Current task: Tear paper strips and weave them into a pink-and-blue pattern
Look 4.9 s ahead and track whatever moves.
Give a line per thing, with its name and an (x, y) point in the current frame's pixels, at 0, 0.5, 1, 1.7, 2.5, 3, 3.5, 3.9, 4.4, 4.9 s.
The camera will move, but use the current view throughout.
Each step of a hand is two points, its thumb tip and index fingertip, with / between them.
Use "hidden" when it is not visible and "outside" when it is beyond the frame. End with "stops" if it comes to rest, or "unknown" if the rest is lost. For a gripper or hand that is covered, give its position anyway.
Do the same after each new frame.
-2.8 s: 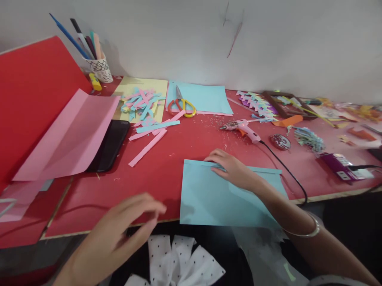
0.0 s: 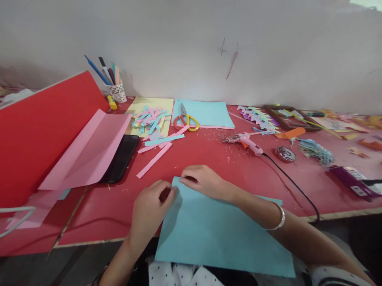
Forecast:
light blue paper sheet: (224, 229) (224, 216) (222, 215) (223, 217) (223, 220) (215, 222) (207, 221) (206, 217) (192, 168) (193, 169)
left hand: (174, 187)/(171, 194) (171, 188)/(172, 181) (172, 191)/(171, 185) (173, 193)/(172, 183) (175, 192)/(170, 179) (176, 187)/(175, 180) (166, 175)/(163, 179) (164, 171)/(161, 170) (213, 205)/(208, 177) (182, 205)/(192, 203)
right hand: (179, 180)/(186, 185) (180, 173)/(183, 177) (173, 173)/(177, 175) (175, 169)/(181, 174) (174, 173)/(177, 175) (176, 167)/(180, 170) (194, 186)/(199, 186) (203, 191)/(194, 186) (214, 161)/(214, 144) (232, 171)/(237, 160)

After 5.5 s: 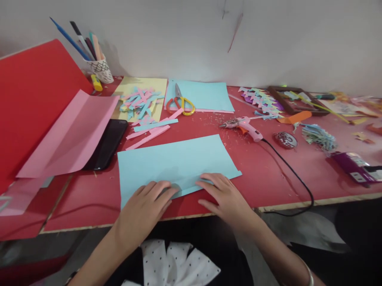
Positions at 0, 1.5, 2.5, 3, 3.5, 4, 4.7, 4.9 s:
light blue paper sheet: (176, 167) (185, 171) (186, 169) (204, 164) (194, 170) (168, 198) (195, 178) (220, 185)
left hand: (168, 195)/(176, 191) (135, 193)/(134, 193) (120, 191)/(140, 182) (119, 192)/(141, 180) (146, 200)/(152, 182) (144, 228)/(156, 190) (216, 212)/(215, 178) (199, 186)/(202, 166)
right hand: (202, 195)/(197, 186) (228, 184)/(230, 187) (189, 223)/(189, 193) (247, 203)/(248, 184) (245, 197)/(231, 185) (225, 156)/(216, 161) (192, 136)/(181, 125) (200, 143)/(187, 128)

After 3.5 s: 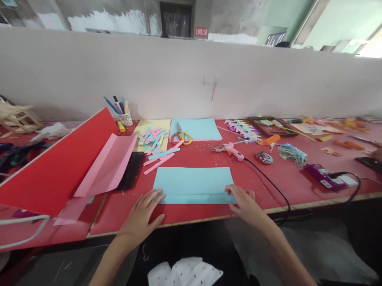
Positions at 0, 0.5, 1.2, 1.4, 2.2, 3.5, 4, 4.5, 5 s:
light blue paper sheet: (193, 185) (175, 206) (195, 193) (214, 196) (218, 201) stops
left hand: (159, 209)/(162, 196) (161, 222)/(167, 199) (210, 214)/(208, 189) (197, 195)/(198, 181) (186, 189)/(179, 176) (178, 201)/(177, 189) stops
right hand: (233, 203)/(222, 195) (212, 171)/(207, 175) (190, 159)/(182, 152) (196, 164)/(186, 154) (180, 166)/(181, 167) (176, 182)/(178, 184) (177, 181)/(178, 184) (175, 182)/(179, 181) (178, 182)/(182, 183)

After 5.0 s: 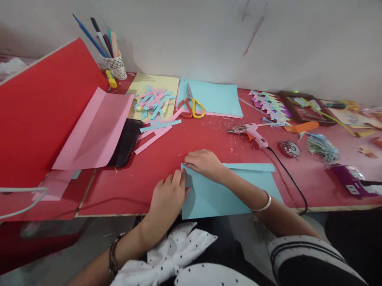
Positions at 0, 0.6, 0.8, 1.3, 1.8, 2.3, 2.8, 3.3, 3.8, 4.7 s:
light blue paper sheet: (229, 192) (227, 191) (226, 191) (215, 201) (218, 202) (217, 201) (216, 200) (211, 199) stops
left hand: (183, 187)/(182, 171) (183, 186)/(180, 171) (181, 183)/(182, 169) (165, 169)/(175, 160) (184, 175)/(182, 158) (185, 176)/(184, 159) (184, 175)/(187, 161) (181, 171)/(187, 160) (190, 178)/(192, 162) (197, 183)/(200, 166)
right hand: (184, 165)/(188, 166) (191, 162)/(196, 165) (189, 161)/(193, 165) (185, 155)/(193, 159) (184, 153)/(194, 158) (186, 154)/(192, 160) (186, 153)/(192, 156) (193, 156)/(203, 161) (194, 156)/(201, 161) (200, 159)/(210, 162)

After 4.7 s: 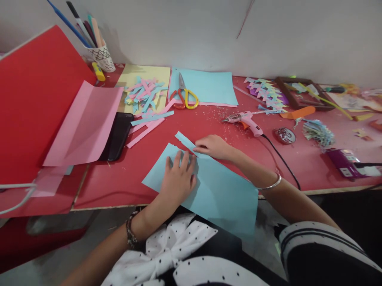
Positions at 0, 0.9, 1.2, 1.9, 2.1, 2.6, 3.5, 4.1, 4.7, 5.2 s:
light blue paper sheet: (204, 188) (204, 187) (204, 188) (204, 188) (202, 186) (202, 187) (203, 189) (193, 182) stops
long light blue paper strip: (212, 158) (214, 162) (214, 161) (211, 159) (211, 159) (212, 160) (213, 159) (203, 156) stops
left hand: (191, 173)/(194, 157) (207, 183)/(203, 161) (212, 185)/(205, 163) (213, 186)/(204, 163) (212, 186)/(204, 164) (212, 186)/(205, 162) (212, 187)/(209, 164) (201, 181)/(200, 162) (216, 188)/(212, 166) (216, 188)/(211, 167)
right hand: (193, 149)/(203, 152) (199, 156)/(211, 156) (204, 154)/(215, 159) (205, 156)/(216, 160) (206, 156)/(217, 160) (207, 157)/(218, 160) (207, 157)/(219, 161) (211, 158)/(218, 163) (202, 157)/(215, 160) (205, 158)/(216, 160)

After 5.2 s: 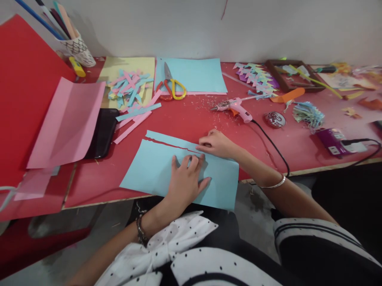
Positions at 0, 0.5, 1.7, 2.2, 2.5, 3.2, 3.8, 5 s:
light blue paper sheet: (184, 173) (183, 173) (183, 173) (182, 173) (182, 174) (165, 182) stops
long light blue paper strip: (192, 146) (192, 145) (193, 144) (192, 145) (193, 144) (173, 144) (171, 144) (168, 149)
left hand: (207, 176)/(202, 156) (206, 176)/(204, 156) (206, 176)/(207, 158) (206, 175)/(207, 158) (206, 176)/(206, 158) (197, 173)/(199, 158) (201, 173)/(202, 156) (202, 173)/(206, 158)
right hand: (195, 148)/(206, 149) (197, 145)/(208, 149) (205, 149)/(213, 152) (207, 151)/(214, 153) (207, 149)/(213, 153) (193, 149)/(202, 151) (191, 147)/(200, 150) (197, 148)/(204, 149)

